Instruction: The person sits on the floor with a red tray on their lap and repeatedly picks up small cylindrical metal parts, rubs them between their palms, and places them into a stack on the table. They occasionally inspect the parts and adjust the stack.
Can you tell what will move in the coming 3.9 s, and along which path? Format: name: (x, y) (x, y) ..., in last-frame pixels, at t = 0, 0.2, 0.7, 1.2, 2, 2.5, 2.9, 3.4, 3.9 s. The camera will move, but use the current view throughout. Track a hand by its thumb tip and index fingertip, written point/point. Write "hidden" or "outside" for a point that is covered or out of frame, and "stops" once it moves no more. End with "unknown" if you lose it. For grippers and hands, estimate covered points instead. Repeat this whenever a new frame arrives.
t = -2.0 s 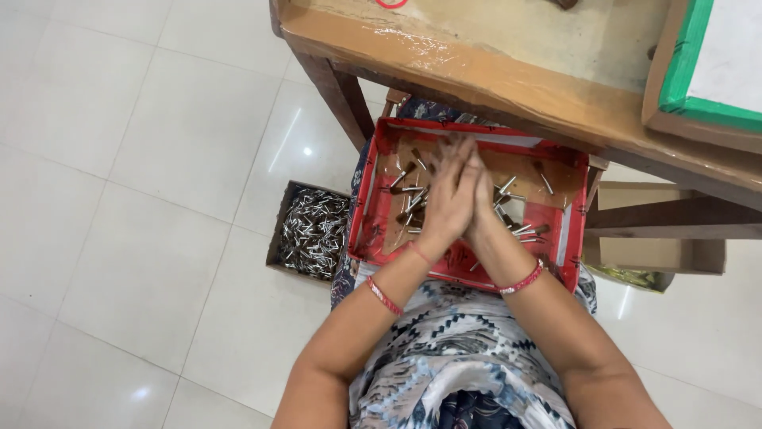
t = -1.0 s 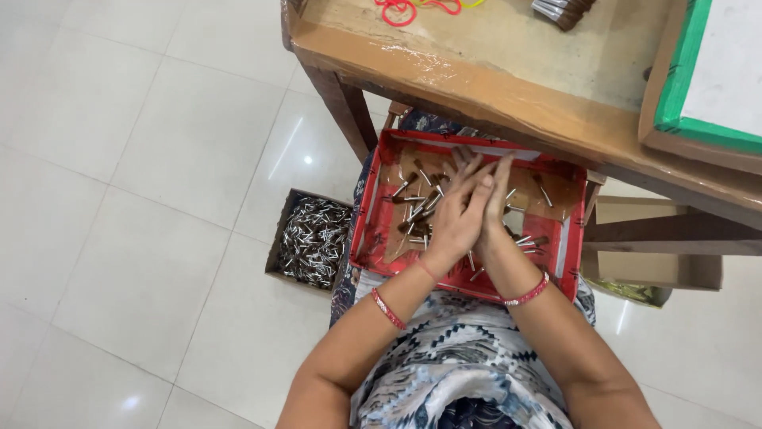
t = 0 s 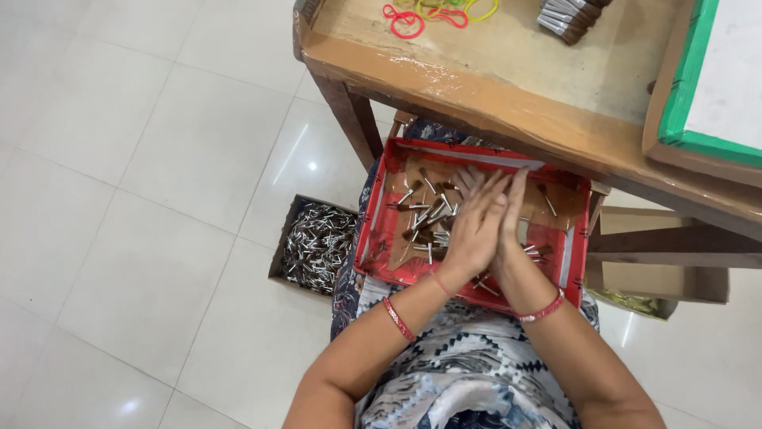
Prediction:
left hand: (494, 195)/(494, 173) (489, 192)/(491, 170) (493, 189)/(494, 166) (501, 189)/(504, 166) (511, 198)/(517, 178) (516, 196)/(521, 173) stops
right hand: (516, 175)/(469, 164) (513, 181)/(470, 172) (515, 183)/(473, 175) (528, 183)/(485, 171) (537, 188)/(501, 171) (541, 188)/(498, 176) (545, 191)/(499, 175) (529, 187)/(483, 176) (536, 196)/(512, 173)

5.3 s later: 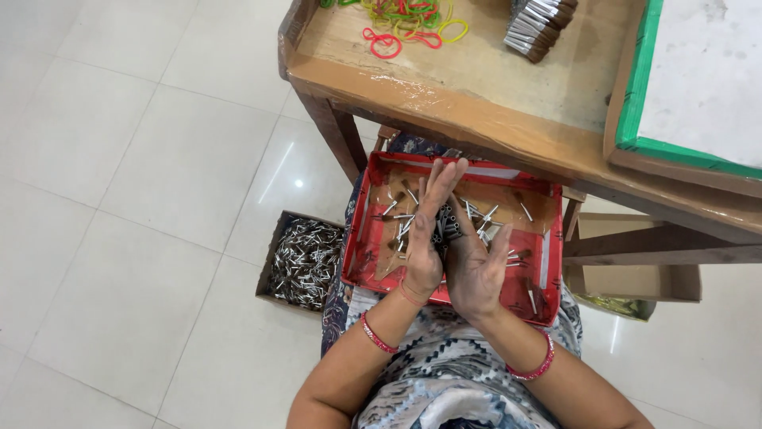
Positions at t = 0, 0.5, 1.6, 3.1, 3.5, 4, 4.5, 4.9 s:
bundle of brush heads with metal ferrules: (446, 225) (450, 224) (448, 240) hidden (439, 244) (467, 230) (469, 234) (460, 241)
left hand: (422, 215)/(452, 162) (411, 220)/(436, 169) (435, 237)/(468, 200) (443, 258)/(478, 235) (416, 214)/(413, 188) (443, 245)/(450, 208) (442, 233)/(454, 210) (438, 244)/(459, 199)
right hand: (508, 225)/(443, 194) (446, 224)/(454, 205) (446, 241)/(440, 227) (453, 255)/(438, 242) (440, 256)/(432, 240) (458, 233)/(447, 224) (451, 235)/(455, 227) (454, 245)/(449, 229)

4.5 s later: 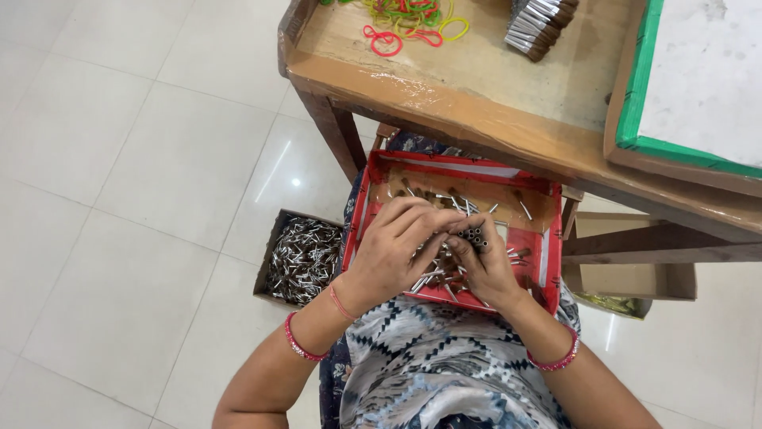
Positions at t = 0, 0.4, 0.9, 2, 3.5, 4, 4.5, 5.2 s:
bundle of brush heads with metal ferrules: (533, 37) (533, 37) (533, 37) (536, 6) (515, 40) (511, 44) (513, 81) (455, 220)
left hand: (445, 237)/(458, 215) (441, 248)/(463, 203) (406, 211)/(405, 187) (414, 229)/(416, 221) outside (372, 105)/(398, 100) (394, 181)/(392, 156) (445, 213)/(444, 171)
right hand: (453, 239)/(457, 230) (456, 248)/(451, 232) (449, 244)/(452, 237) (513, 45)/(525, 3) (529, 29)/outside (499, 72)/(509, 27) (492, 97)/(489, 85) (473, 198)/(448, 197)

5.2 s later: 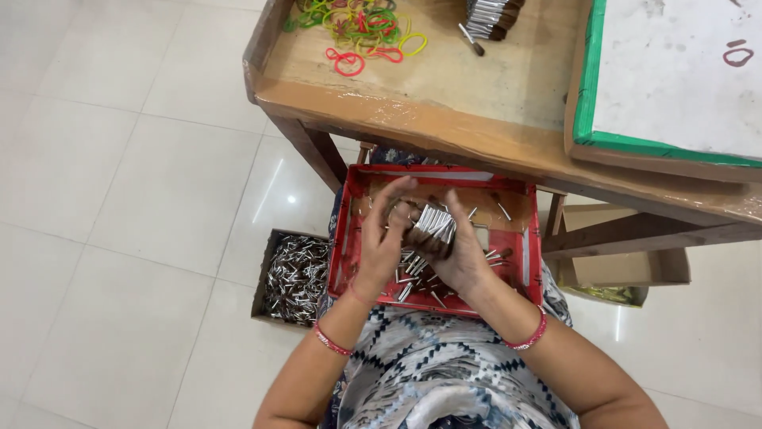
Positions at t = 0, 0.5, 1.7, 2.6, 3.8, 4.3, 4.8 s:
bundle of brush heads with metal ferrules: (431, 229) (433, 219) (439, 214) hidden hidden hidden hidden
left hand: (421, 223)/(418, 182) (400, 197)/(403, 180) (445, 205)/(442, 181) (422, 193)/(419, 170) (428, 196)/(426, 171) (434, 197)/(428, 171) (423, 183)/(420, 162)
right hand: (452, 204)/(427, 205) (454, 199)/(428, 187) (452, 205)/(428, 190) (433, 197)/(413, 188) (440, 199)/(425, 179) (449, 197)/(426, 179) (451, 193)/(429, 178)

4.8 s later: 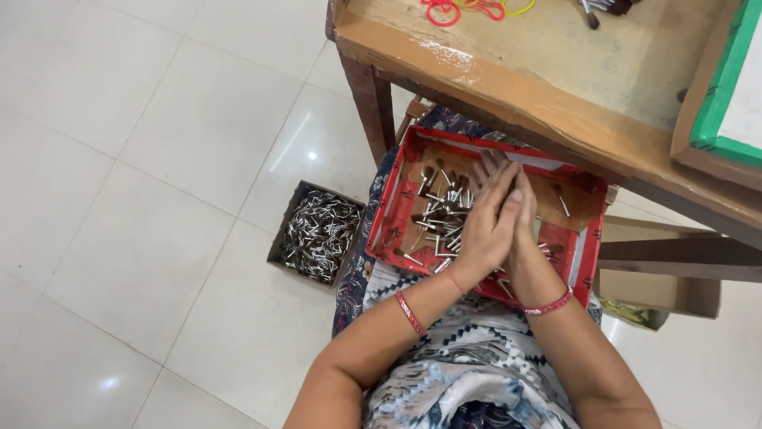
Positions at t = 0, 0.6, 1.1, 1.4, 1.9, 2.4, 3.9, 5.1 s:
left hand: (484, 161)/(483, 137) (491, 170)/(491, 147) (497, 174)/(495, 153) (497, 171)/(494, 148) (498, 173)/(495, 149) (506, 175)/(502, 151) (513, 184)/(517, 161) (520, 188)/(521, 163)
right hand: (509, 177)/(486, 157) (499, 179)/(480, 166) (502, 180)/(483, 164) (497, 180)/(482, 165) (502, 185)/(483, 174) (512, 184)/(491, 176) (515, 188)/(499, 168) (532, 190)/(512, 162)

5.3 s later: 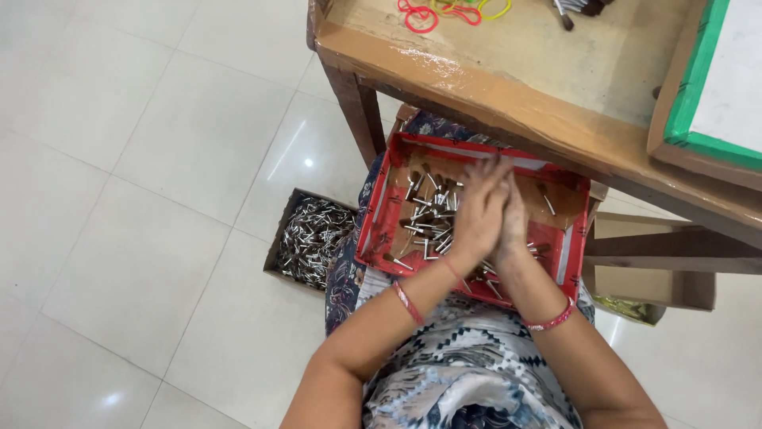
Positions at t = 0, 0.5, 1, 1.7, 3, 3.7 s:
left hand: (504, 185)/(508, 159) (506, 181)/(506, 159) (508, 181)/(506, 158) (508, 183)/(512, 161) (520, 173)/(525, 154) (522, 169)/(523, 148)
right hand: (510, 180)/(487, 164) (511, 182)/(484, 165) (510, 184)/(487, 166) (515, 182)/(494, 162) (531, 177)/(515, 153) (522, 165)/(497, 148)

